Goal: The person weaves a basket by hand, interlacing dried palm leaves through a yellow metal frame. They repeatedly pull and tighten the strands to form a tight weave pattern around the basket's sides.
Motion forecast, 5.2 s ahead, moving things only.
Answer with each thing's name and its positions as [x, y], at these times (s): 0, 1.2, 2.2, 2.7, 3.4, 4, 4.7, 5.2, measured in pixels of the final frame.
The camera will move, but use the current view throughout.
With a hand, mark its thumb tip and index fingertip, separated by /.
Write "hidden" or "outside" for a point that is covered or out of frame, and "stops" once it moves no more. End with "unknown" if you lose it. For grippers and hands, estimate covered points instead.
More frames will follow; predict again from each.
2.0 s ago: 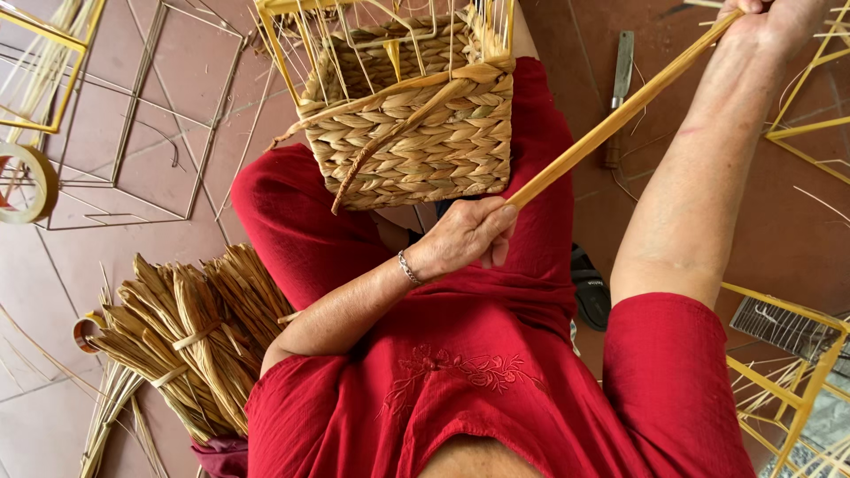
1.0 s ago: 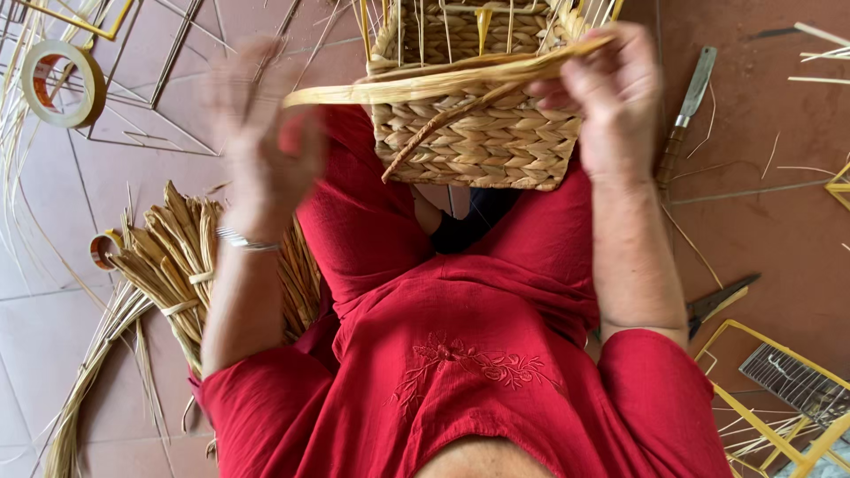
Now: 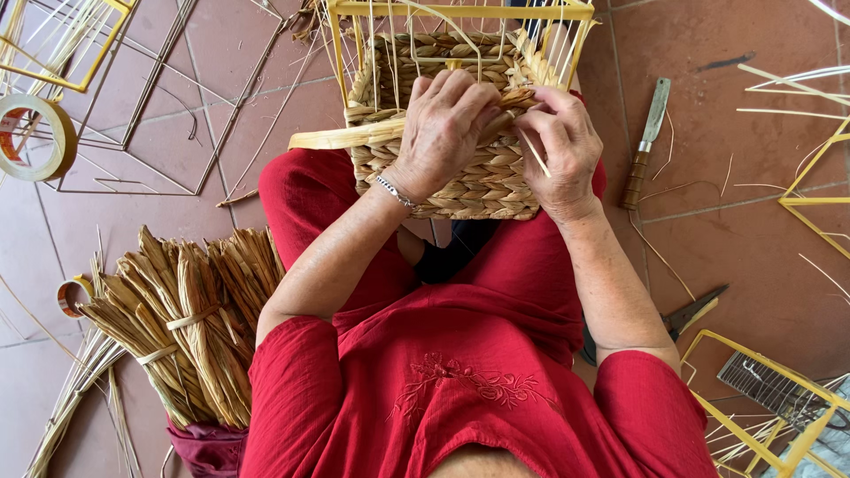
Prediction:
woven basket with yellow metal frame: [454, 106] [458, 102] [460, 103] [461, 102] [457, 105] [468, 101] [463, 95] [471, 96]
long golden dried leaf strand: [359, 134] [352, 129] [318, 140] [319, 144] [323, 117] [456, 197] [426, 176] [441, 149]
left hand: [508, 111]/[493, 100] [470, 93]/[473, 78] [408, 101]/[409, 95] [399, 147]/[402, 129] [228, 80]/[222, 64] [472, 158]/[476, 133] outside outside
right hand: [511, 114]/[526, 113] [503, 85]/[502, 75] [486, 77]/[491, 82] [475, 71]/[462, 75] [461, 124]/[476, 104] [479, 102]/[474, 76] [472, 133]/[467, 88] [483, 110]/[484, 76]

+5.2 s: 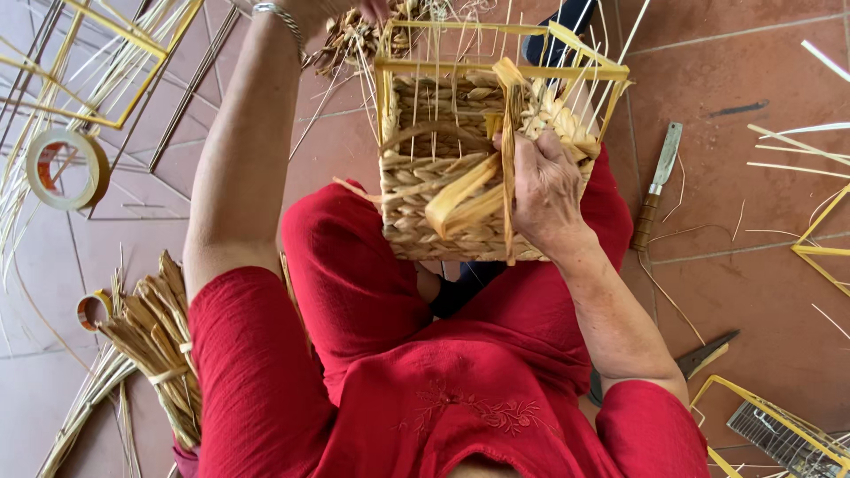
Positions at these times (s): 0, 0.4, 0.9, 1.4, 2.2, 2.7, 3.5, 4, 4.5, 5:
woven basket with yellow metal frame: [489, 143] [486, 131] [486, 127] [487, 103] [484, 120] [484, 119] [483, 137] [482, 144] stops
long golden dried leaf strand: [458, 199] [452, 194] [467, 206] [483, 83] [449, 97] [431, 98] [428, 126] [385, 112] [430, 82] [545, 57]
left hand: [417, 12]/[423, 13] [476, 107]/[484, 111] [491, 116]/[497, 122] [465, 87]/[454, 76] [454, 89]/[441, 88] [437, 76]/[426, 73] [389, 118]/[399, 109] [401, 181]/[408, 159] [399, 61]/[403, 36] [458, 51]/[481, 4]
right hand: [501, 165]/[504, 137] [506, 179]/[500, 130] [500, 165]/[503, 130] [506, 154]/[536, 143] [512, 120]/[515, 106] [500, 106]/[493, 94] [458, 131]/[446, 109] [442, 131]/[448, 91] [444, 156]/[418, 153] [529, 74]/[529, 82]

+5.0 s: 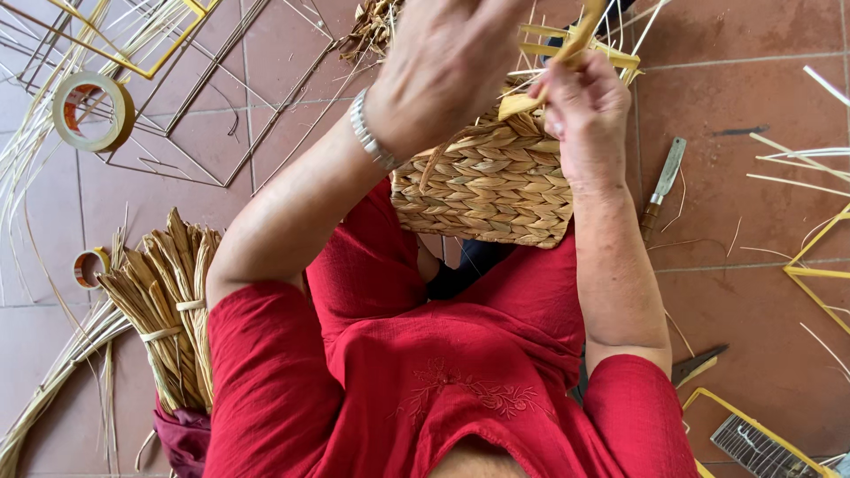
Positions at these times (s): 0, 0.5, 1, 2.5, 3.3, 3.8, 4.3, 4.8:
woven basket with yellow metal frame: [498, 135] [510, 135] [515, 126] [490, 133] [507, 128] [507, 127] [515, 129] [518, 126]
long golden dried leaf strand: [568, 53] [566, 51] [454, 94] [481, 138] [403, 158] [419, 136] [466, 134] [395, 164]
left hand: [491, 31]/outside [499, 147]/[504, 95] [495, 168]/[500, 122] [490, 155]/[490, 129] [436, 144]/[445, 148] [457, 186]/[446, 180] [433, 105]/[460, 91] [478, 89]/[480, 90]
right hand: [552, 67]/[551, 76] [554, 125]/[567, 115] [413, 164]/[450, 143] [313, 222]/[278, 164] [508, 107]/[515, 105] [498, 110]/[488, 107] [489, 116]/[493, 106] [508, 112]/[508, 100]

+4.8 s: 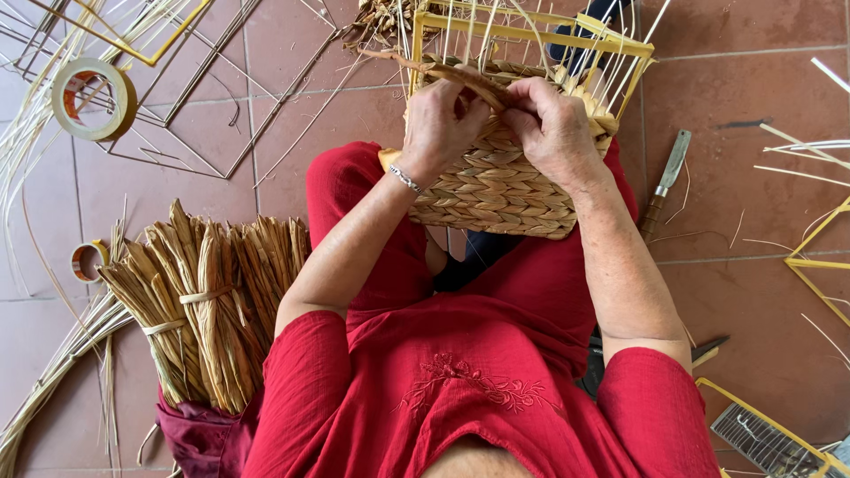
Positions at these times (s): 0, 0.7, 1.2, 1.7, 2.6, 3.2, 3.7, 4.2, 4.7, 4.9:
woven basket with yellow metal frame: [518, 122] [521, 118] [518, 123] [471, 159] [464, 161] [469, 155] [470, 149] [459, 153] [493, 138] [513, 126]
long golden dried leaf strand: [392, 159] [445, 174] [438, 181] [447, 176] [447, 186] [450, 182] [460, 174] [447, 179] [439, 186] [462, 167]
short thin dried leaf strand: hidden hidden hidden hidden hidden hidden [294, 301] [280, 224] [368, 126] [379, 110]
left hand: [477, 84]/[479, 84] [452, 132]/[442, 91] [436, 131]/[411, 135] [211, 203]/[209, 211] [236, 264]/[236, 267] [261, 265]/[260, 256] [255, 255]/[251, 252] [289, 230]/[289, 232] [380, 124]/[383, 115] [474, 113]/[466, 104]
right hand: [508, 108]/[508, 95] [489, 118]/[490, 114] [492, 98]/[498, 102] [503, 112]/[501, 108] [499, 121]/[499, 116] [509, 119]/[505, 114] [521, 116]/[515, 111] [503, 123]/[508, 117] [505, 115]/[511, 110] [510, 127]/[519, 124]

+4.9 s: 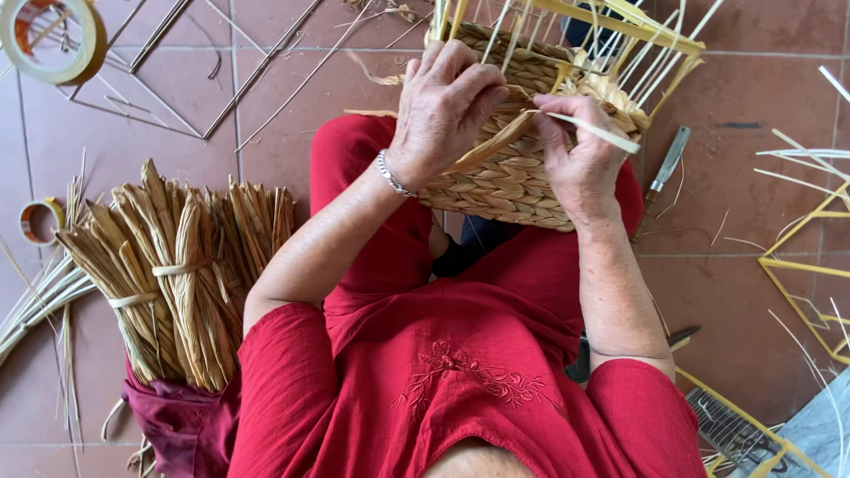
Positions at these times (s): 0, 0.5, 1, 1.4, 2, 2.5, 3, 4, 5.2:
long golden dried leaf strand: [485, 149] [522, 131] [460, 127] [459, 15] [455, 20] [460, 102] [425, 93] [497, 73] [419, 128]
short thin dried leaf strand: [405, 80] [436, 69] [462, 97] hidden hidden hidden hidden hidden [430, 97]
left hand: [506, 92]/[499, 81] [526, 102]/[520, 93] [437, 144]/[423, 139] [496, 106]/[507, 90] [466, 105]/[481, 115] [437, 95]/[425, 87] [448, 144]/[447, 127] [469, 63]/[474, 37] [403, 98]/[401, 96]
right hand: [539, 110]/[550, 107] [541, 84]/[549, 81] [519, 85]/[510, 77] [519, 101]/[523, 86] [516, 88]/[525, 91] [503, 87]/[514, 113] [489, 74]/[483, 75] [500, 91]/[498, 91] [475, 73]/[479, 89]

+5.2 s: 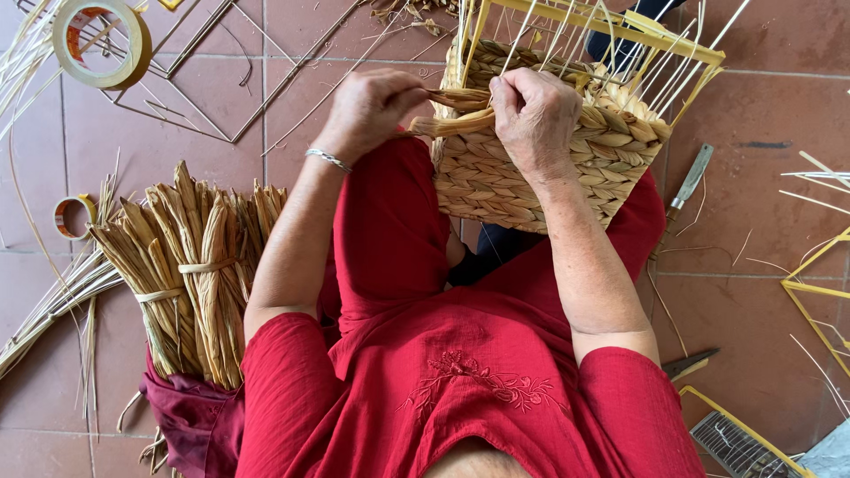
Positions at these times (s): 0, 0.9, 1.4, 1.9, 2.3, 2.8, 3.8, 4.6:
long golden dried leaf strand: [438, 126] [414, 128] [405, 76] [436, 9] [435, 17] [432, 31] [449, 31] [312, 89]
short thin dried leaf strand: [452, 96] [410, 77] [426, 95] [420, 87] [429, 93] [438, 99] [411, 99] [430, 108]
left hand: [425, 96]/[423, 93] [408, 131]/[393, 130] [409, 74]/[380, 75] [389, 39]/[392, 18] [455, 64]/[466, 30] [422, 75]/[429, 71] [356, 68]/[363, 74] [428, 125]/[427, 115]
right hand: [498, 73]/[502, 90] [480, 76]/[471, 70] [461, 102]/[466, 92] [507, 62]/[506, 60] [463, 78]/[480, 75] [488, 67]/[497, 53] [556, 44]/[586, 21] [464, 81]/[469, 66]

